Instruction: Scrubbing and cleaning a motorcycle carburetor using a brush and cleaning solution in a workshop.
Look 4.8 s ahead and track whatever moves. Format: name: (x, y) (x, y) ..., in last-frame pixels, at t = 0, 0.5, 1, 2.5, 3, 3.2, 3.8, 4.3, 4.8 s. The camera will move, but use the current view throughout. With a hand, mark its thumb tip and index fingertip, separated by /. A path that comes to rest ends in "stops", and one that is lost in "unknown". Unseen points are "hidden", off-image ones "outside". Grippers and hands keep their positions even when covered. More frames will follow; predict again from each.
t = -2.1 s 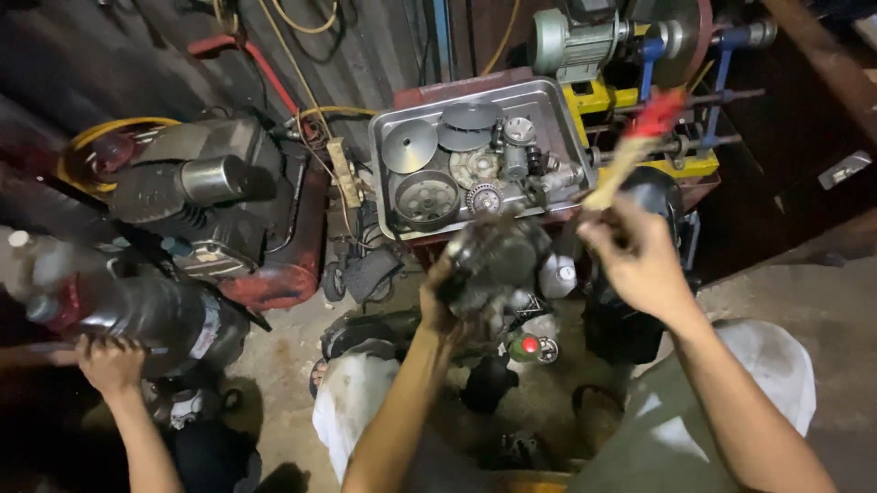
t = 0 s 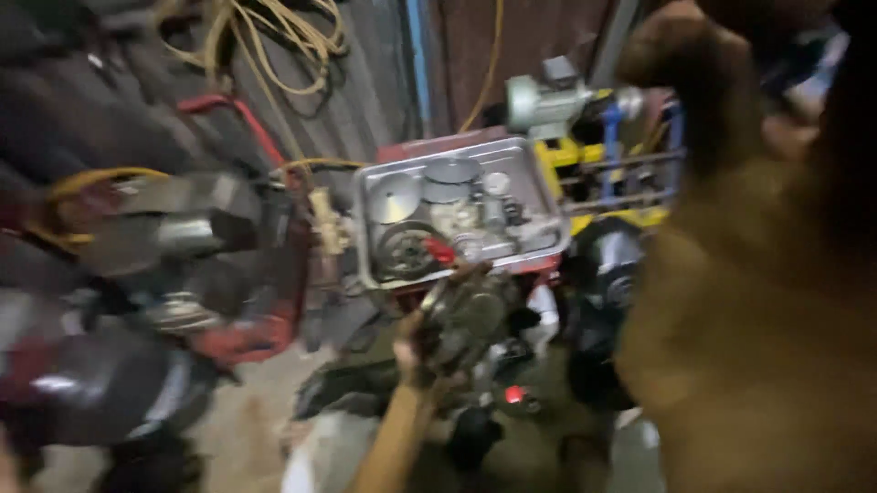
metal carburetor: (469, 319) (480, 323) (479, 325) (489, 282) (459, 295) (456, 291) (456, 301) (455, 294) (464, 303)
wooden brush with red-tipped handle: (443, 255) (456, 259) (458, 261) (564, 363) (521, 412) (547, 372) (549, 382) (563, 378) (497, 457)
left hand: (421, 320)/(480, 264) (428, 311)/(484, 266) (427, 317)/(481, 269) (453, 263)/(462, 241) (417, 283)/(442, 263) (414, 273)/(435, 259) (411, 284)/(435, 268) (406, 280)/(429, 272) (410, 279)/(427, 277)

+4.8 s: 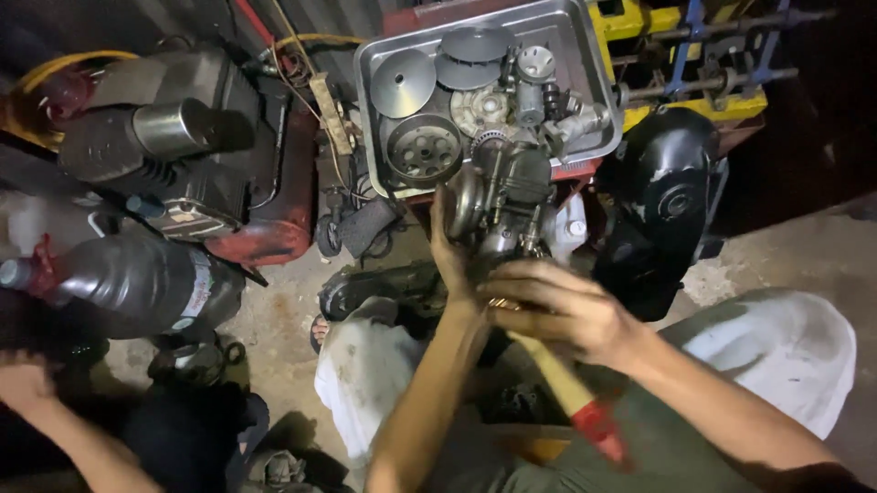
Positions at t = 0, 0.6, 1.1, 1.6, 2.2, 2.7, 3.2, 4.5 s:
metal carburetor: (504, 199) (508, 191) (507, 200) (508, 201) (505, 203) (503, 208) (494, 196) (526, 204)
wooden brush with red-tipped handle: (551, 370) (595, 346) (610, 351) (655, 311) (607, 349) (646, 321) (592, 336) (669, 197)
left hand: (438, 173)/(457, 169) (441, 175)/(473, 159) (447, 198)/(482, 173) (440, 190)/(480, 167) (440, 199)/(481, 173) (428, 203)/(468, 177) (419, 181)/(453, 173) (429, 210)/(468, 146)
right hand: (498, 321)/(489, 317) (544, 283)/(524, 265) (529, 297)/(525, 272) (564, 261)/(560, 240) (532, 292)/(522, 267) (580, 276)/(552, 260) (533, 283)/(523, 264) (599, 188)/(595, 176)

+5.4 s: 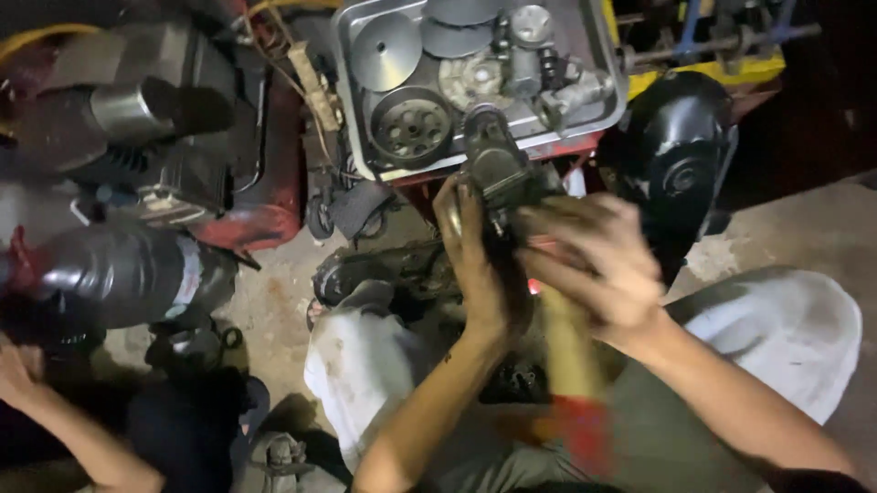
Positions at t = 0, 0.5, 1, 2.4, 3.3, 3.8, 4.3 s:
metal carburetor: (502, 185) (483, 196) (490, 198) (448, 175) (477, 199) (478, 193) (456, 176)
wooden brush with red-tipped handle: (569, 349) (543, 338) (541, 354) (572, 312) hidden hidden hidden
black cleaning rag: hidden hidden hidden (476, 313) (489, 321) (513, 311) (512, 207)
left hand: (474, 186)/(465, 164) (439, 189)/(445, 169) (447, 200)/(438, 164) (397, 178)/(428, 141) (427, 164)/(442, 152) (448, 168)/(435, 153) (449, 185)/(416, 156)
right hand: (562, 294)/(528, 247) (496, 268)/(491, 268) (507, 299)/(496, 286) (592, 308)/(603, 316) (481, 321)/(491, 323) (555, 302)/(555, 290) (492, 262)/(470, 217)

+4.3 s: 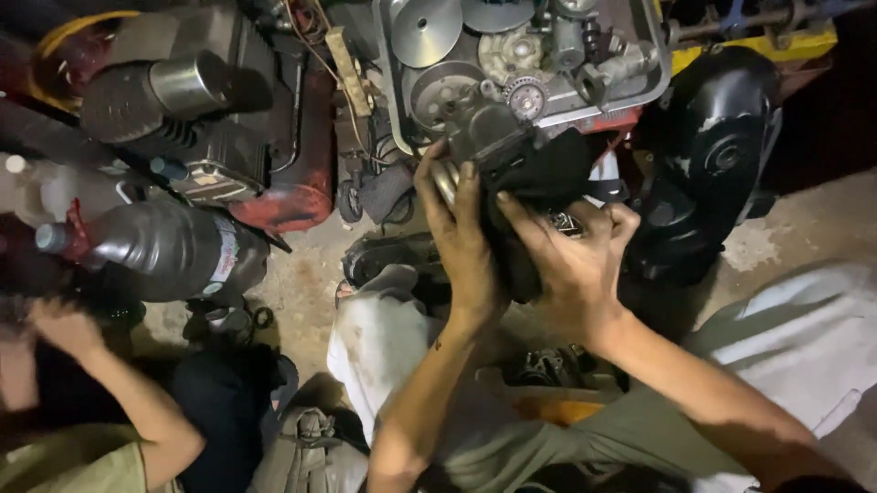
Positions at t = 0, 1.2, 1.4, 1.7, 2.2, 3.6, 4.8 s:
metal carburetor: (486, 157) (485, 159) (490, 165) (490, 162) (492, 162) (493, 161) (542, 171)
black cleaning rag: (541, 192) (557, 218) (562, 210) (563, 213) (555, 232) (586, 203) (641, 217)
left hand: (479, 166)/(445, 137) (463, 163)/(440, 132) (460, 174)/(459, 138) (456, 167)/(460, 130) (444, 164)/(472, 142) (499, 204)/(456, 154) (518, 211)/(485, 161)
right hand: (518, 247)/(498, 200) (545, 248)/(541, 234) (584, 233)/(576, 225) (555, 242)/(563, 224) (578, 248)/(606, 248) (601, 194)/(630, 186) (597, 250)/(591, 248)

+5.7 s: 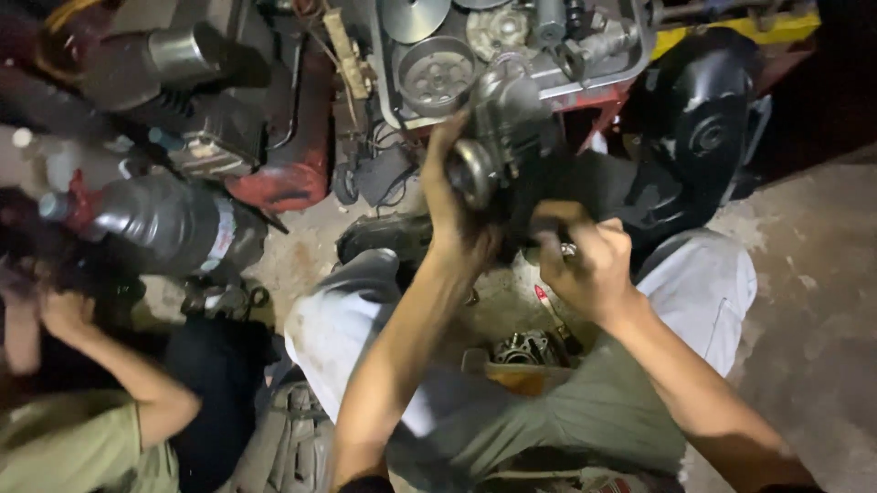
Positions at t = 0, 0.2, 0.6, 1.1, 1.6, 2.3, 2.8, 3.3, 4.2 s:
metal carburetor: (496, 137) (495, 158) (465, 157) (450, 165) (455, 163) (463, 146) (464, 155) (469, 162) (474, 144)
black cleaning rag: (573, 189) (562, 207) (550, 204) (536, 224) (540, 237) (560, 189) (555, 201) (601, 205) (538, 180)
left hand: (457, 106)/(477, 127) (452, 125)/(467, 157) (415, 162)/(429, 154) (399, 144)/(415, 152) (401, 135)/(415, 164) (496, 166)/(454, 139) (486, 159)/(465, 150) (423, 165)/(461, 138) (444, 163)/(455, 131)
right hand: (546, 228)/(540, 223) (558, 237)/(548, 236) (534, 255)/(512, 220) (554, 221)/(558, 220) (531, 268)/(527, 270) (523, 210)/(549, 198) (537, 229)/(526, 230) (578, 239)/(605, 226) (536, 223)/(512, 215)

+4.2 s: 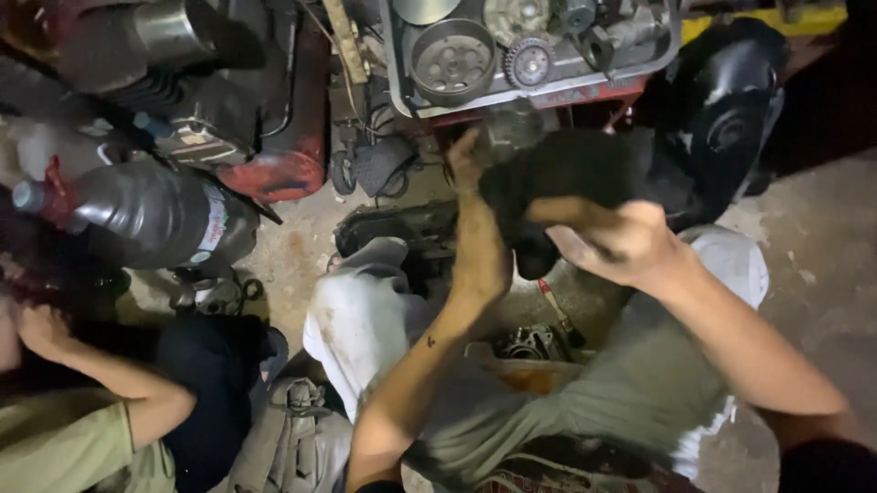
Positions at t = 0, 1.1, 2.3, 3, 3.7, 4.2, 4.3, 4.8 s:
metal carburetor: (507, 137) (487, 160) (484, 155) (480, 182) (505, 211) (516, 181) (521, 215) (505, 171)
black cleaning rag: (575, 178) (561, 237) (562, 195) (564, 173) (582, 166) (601, 188) (607, 162) (568, 210)
left hand: (476, 159)/(482, 122) (430, 169)/(470, 139) (431, 166)/(455, 147) (444, 174)/(482, 159) (468, 186)/(476, 190) (488, 194)/(501, 162) (501, 207)/(513, 136) (472, 180)/(476, 171)
right hand: (571, 225)/(545, 216) (547, 231)/(590, 238) (523, 267)/(527, 250) (550, 222)/(529, 203) (584, 202)/(553, 196) (622, 209)/(621, 201) (605, 201)/(605, 168) (582, 244)/(563, 238)

